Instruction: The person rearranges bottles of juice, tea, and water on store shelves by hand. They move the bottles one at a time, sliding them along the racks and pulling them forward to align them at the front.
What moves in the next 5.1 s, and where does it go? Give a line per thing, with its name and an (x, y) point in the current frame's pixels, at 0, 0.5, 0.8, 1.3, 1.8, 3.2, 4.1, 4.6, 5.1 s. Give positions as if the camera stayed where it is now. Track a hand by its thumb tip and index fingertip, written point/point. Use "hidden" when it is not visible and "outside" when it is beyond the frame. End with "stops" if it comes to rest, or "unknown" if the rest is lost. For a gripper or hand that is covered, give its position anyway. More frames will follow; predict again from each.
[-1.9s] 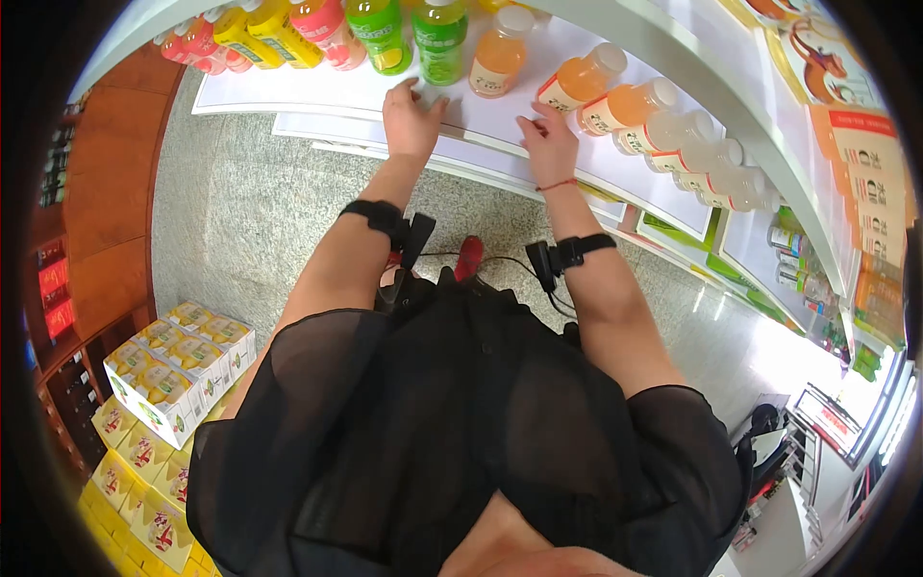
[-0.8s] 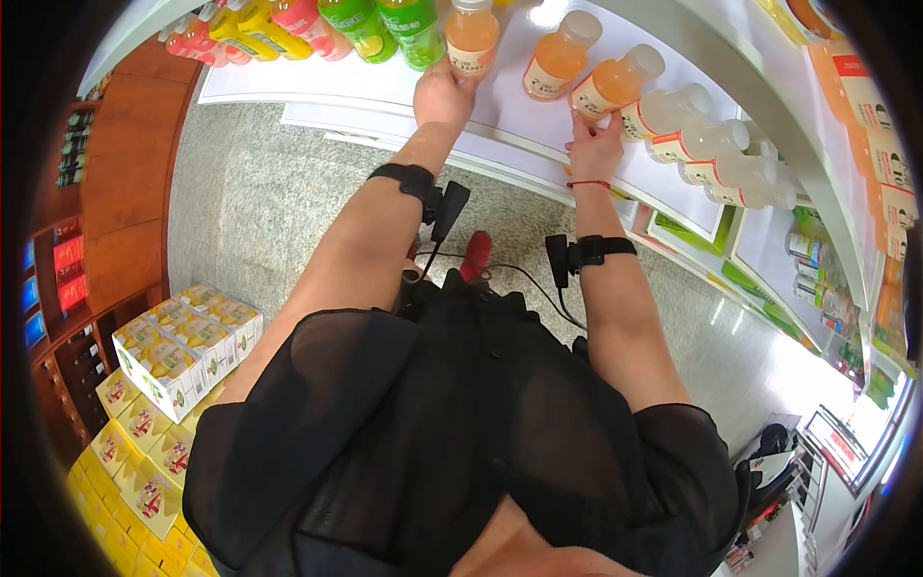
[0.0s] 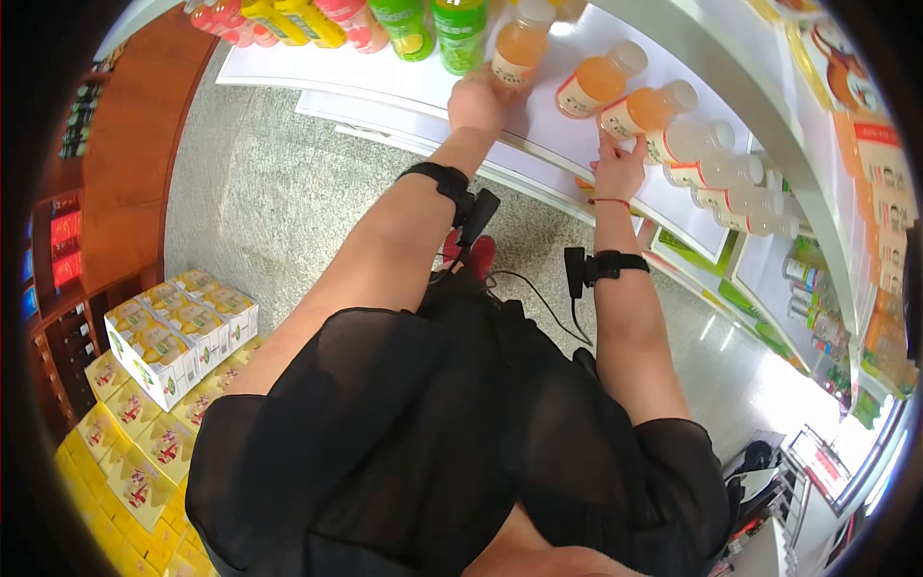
orange juice bottle: (598, 81) (598, 81) (599, 79) (587, 77) (585, 76) (581, 74) (583, 75) (580, 77) (600, 96)
left hand: (514, 93)/(495, 83) (531, 130)/(520, 101) (574, 125)/(552, 87) (567, 119)/(544, 90) (565, 116)/(543, 87) (559, 117)/(540, 84) (559, 115)/(544, 87) (561, 117)/(542, 97) (623, 180)/(607, 153)
right hand: (600, 137)/(636, 133) (601, 132)/(635, 134) (602, 131)/(633, 132) (601, 132)/(630, 129) (602, 132)/(631, 124) (596, 131)/(618, 120) (599, 132)/(627, 121) (598, 131)/(621, 120) (664, 200)/(682, 191)

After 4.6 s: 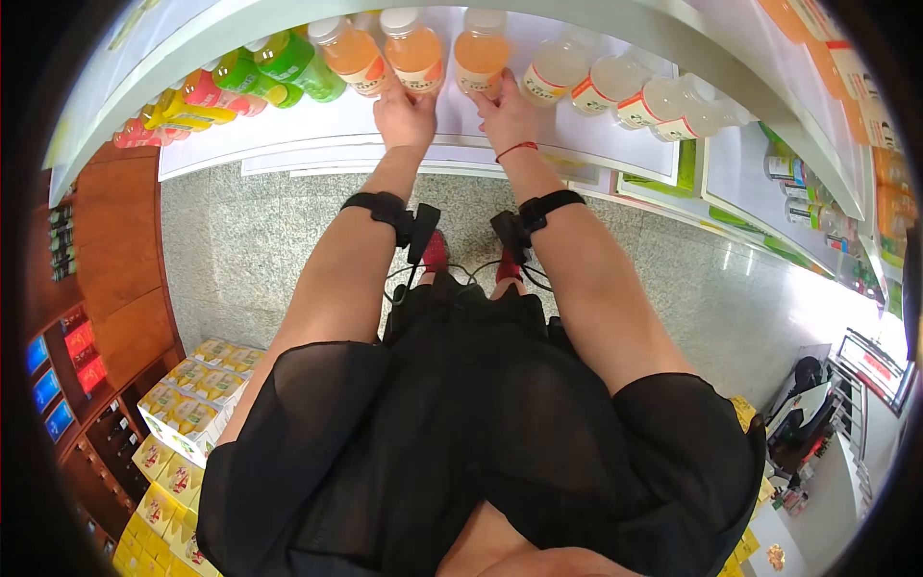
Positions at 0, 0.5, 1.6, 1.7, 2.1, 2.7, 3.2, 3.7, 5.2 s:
left hand: (435, 97)/(411, 86) (516, 131)/(489, 112) (549, 110)/(519, 86) (548, 110)/(519, 87) (547, 107)/(522, 92) (550, 105)/(513, 94) stops
right hand: (470, 94)/(497, 72) (574, 135)/(595, 118) (577, 115)/(597, 98) (576, 116)/(596, 99) (572, 113)/(596, 98) (570, 113)/(596, 97) (571, 111)/(600, 97) (628, 133)/(656, 125) (657, 140)/(686, 140)

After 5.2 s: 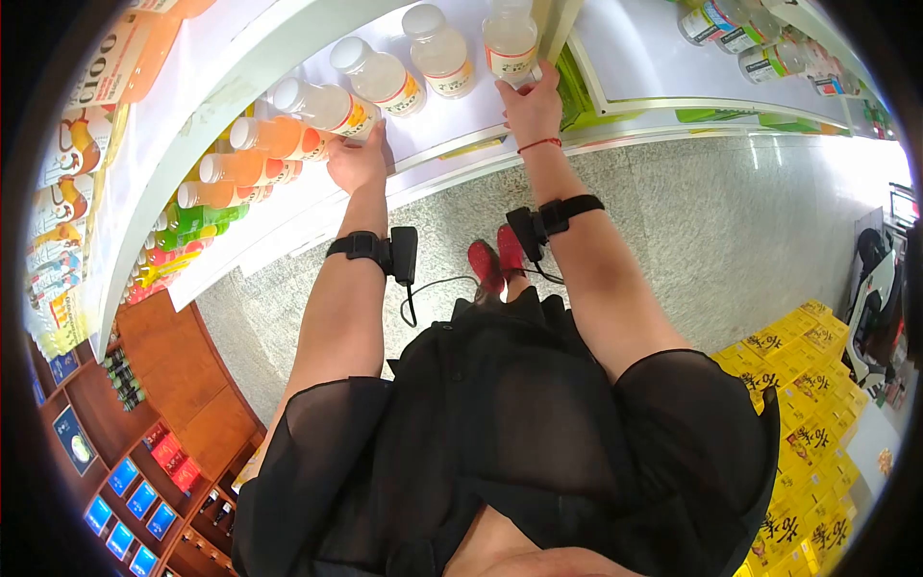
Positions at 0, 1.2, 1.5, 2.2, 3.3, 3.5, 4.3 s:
left hand: (385, 127)/(351, 139) (382, 147)/(345, 140) (371, 212)/(353, 182) (364, 242)/(345, 213) (437, 124)/(433, 109) (456, 117)/(452, 101) (473, 114)/(462, 96)
right hand: (500, 86)/(540, 63) (500, 90)/(525, 65) (511, 139)/(519, 111) (514, 153)/(514, 136) (511, 89)/(503, 84) stops

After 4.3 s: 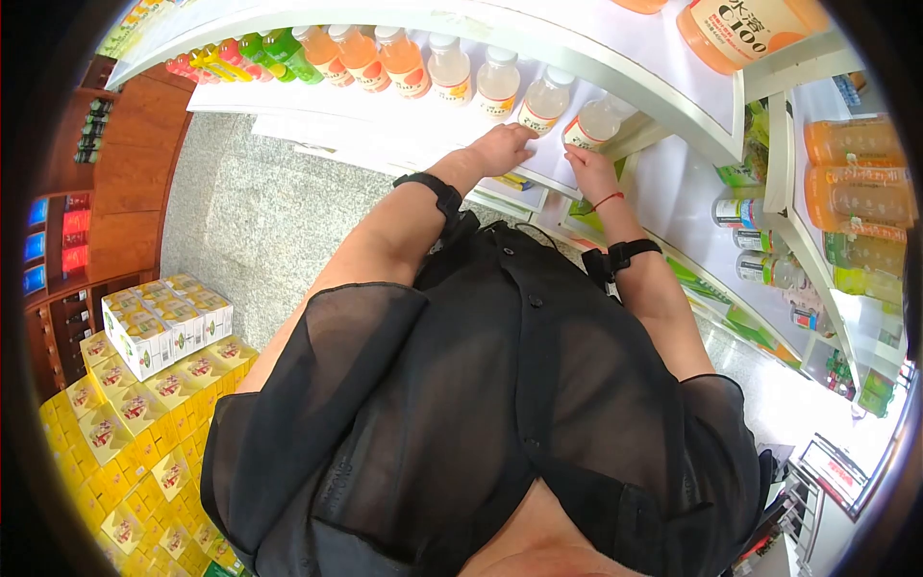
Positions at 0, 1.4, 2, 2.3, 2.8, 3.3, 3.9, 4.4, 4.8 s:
left hand: (531, 154)/(534, 137) (460, 134)/(461, 122) (457, 128)/(455, 110) (459, 128)/(455, 112) (458, 127)/(456, 111) (459, 129)/(459, 111) (439, 130)/(439, 110) (375, 107)/(377, 99) (380, 104)/(380, 94)
right hand: (567, 156)/(564, 149) (497, 144)/(491, 133) (484, 132)/(476, 119) (484, 130)/(477, 120) (484, 127)/(478, 117) (486, 127)/(480, 116) (456, 135)/(452, 123) (406, 114)/(400, 98) (409, 107)/(401, 95)

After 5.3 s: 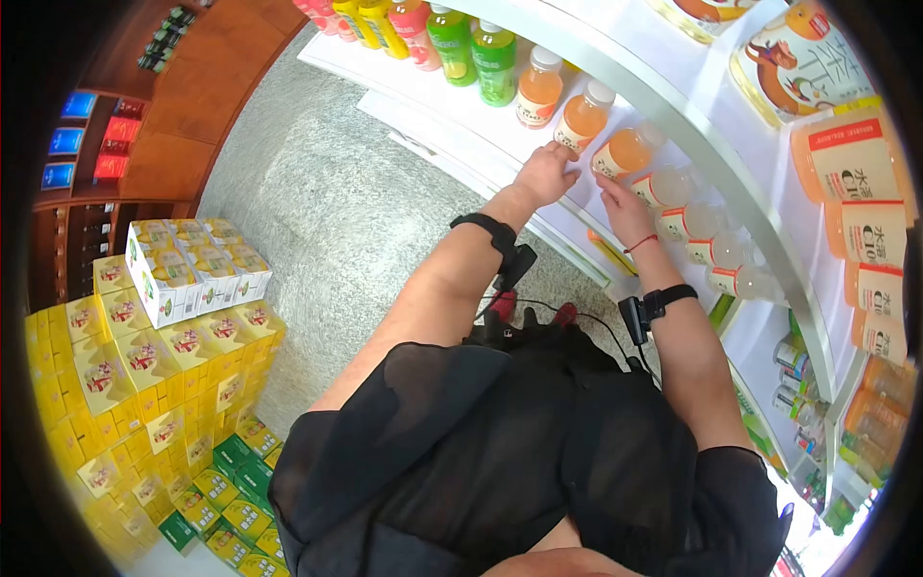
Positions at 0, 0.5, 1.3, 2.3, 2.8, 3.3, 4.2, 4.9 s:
left hand: (575, 175)/(573, 159) (578, 175)/(573, 157) (579, 173)/(575, 158) (541, 142)/(532, 128) (542, 159)/(537, 149) (498, 110)/(493, 109) (500, 120)/(496, 116) (594, 215)/(597, 206)
right hand: (604, 194)/(599, 176) (604, 194)/(597, 178) (607, 193)/(599, 174) (622, 206)/(617, 192) (632, 215)/(629, 204) (631, 212)/(629, 201) (633, 214)/(630, 203) (640, 224)/(636, 216)

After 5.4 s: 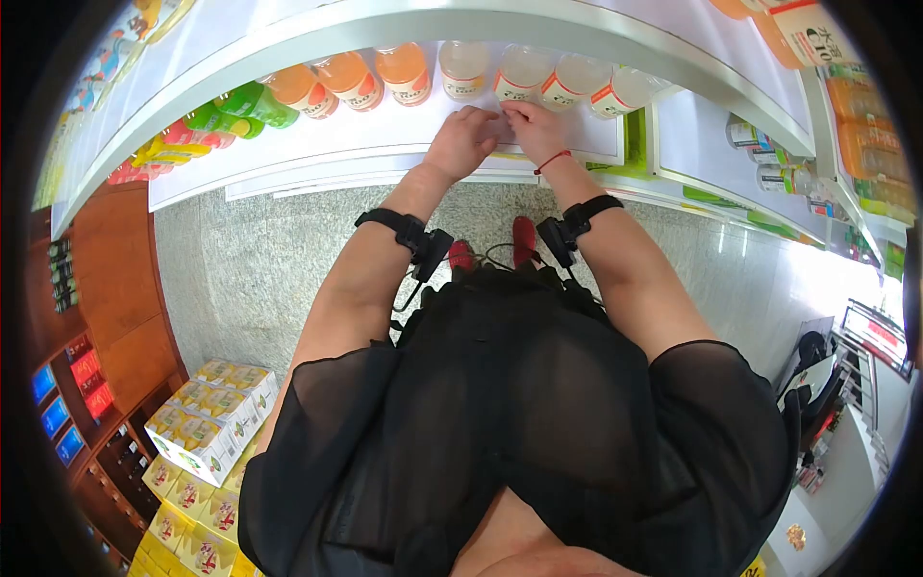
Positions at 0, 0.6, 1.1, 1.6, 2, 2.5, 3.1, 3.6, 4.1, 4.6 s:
left hand: (492, 140)/(493, 116) (502, 141)/(503, 110) (477, 174)/(478, 145) (444, 256)/(421, 240) (441, 320)/(417, 313) (510, 355)/(489, 350) (629, 325)/(609, 324) (646, 366)/(629, 368) (669, 392)/(655, 393) (688, 381)/(673, 384)
right hand: (508, 111)/(502, 105) (513, 111)/(503, 104) (596, 145)/(590, 137) (626, 137)/(618, 128) (663, 151)/(658, 142) (697, 183)/(693, 170) (738, 196)/(730, 185) (745, 204)/(739, 194) (770, 221)/(769, 210) (781, 230)/(778, 217)

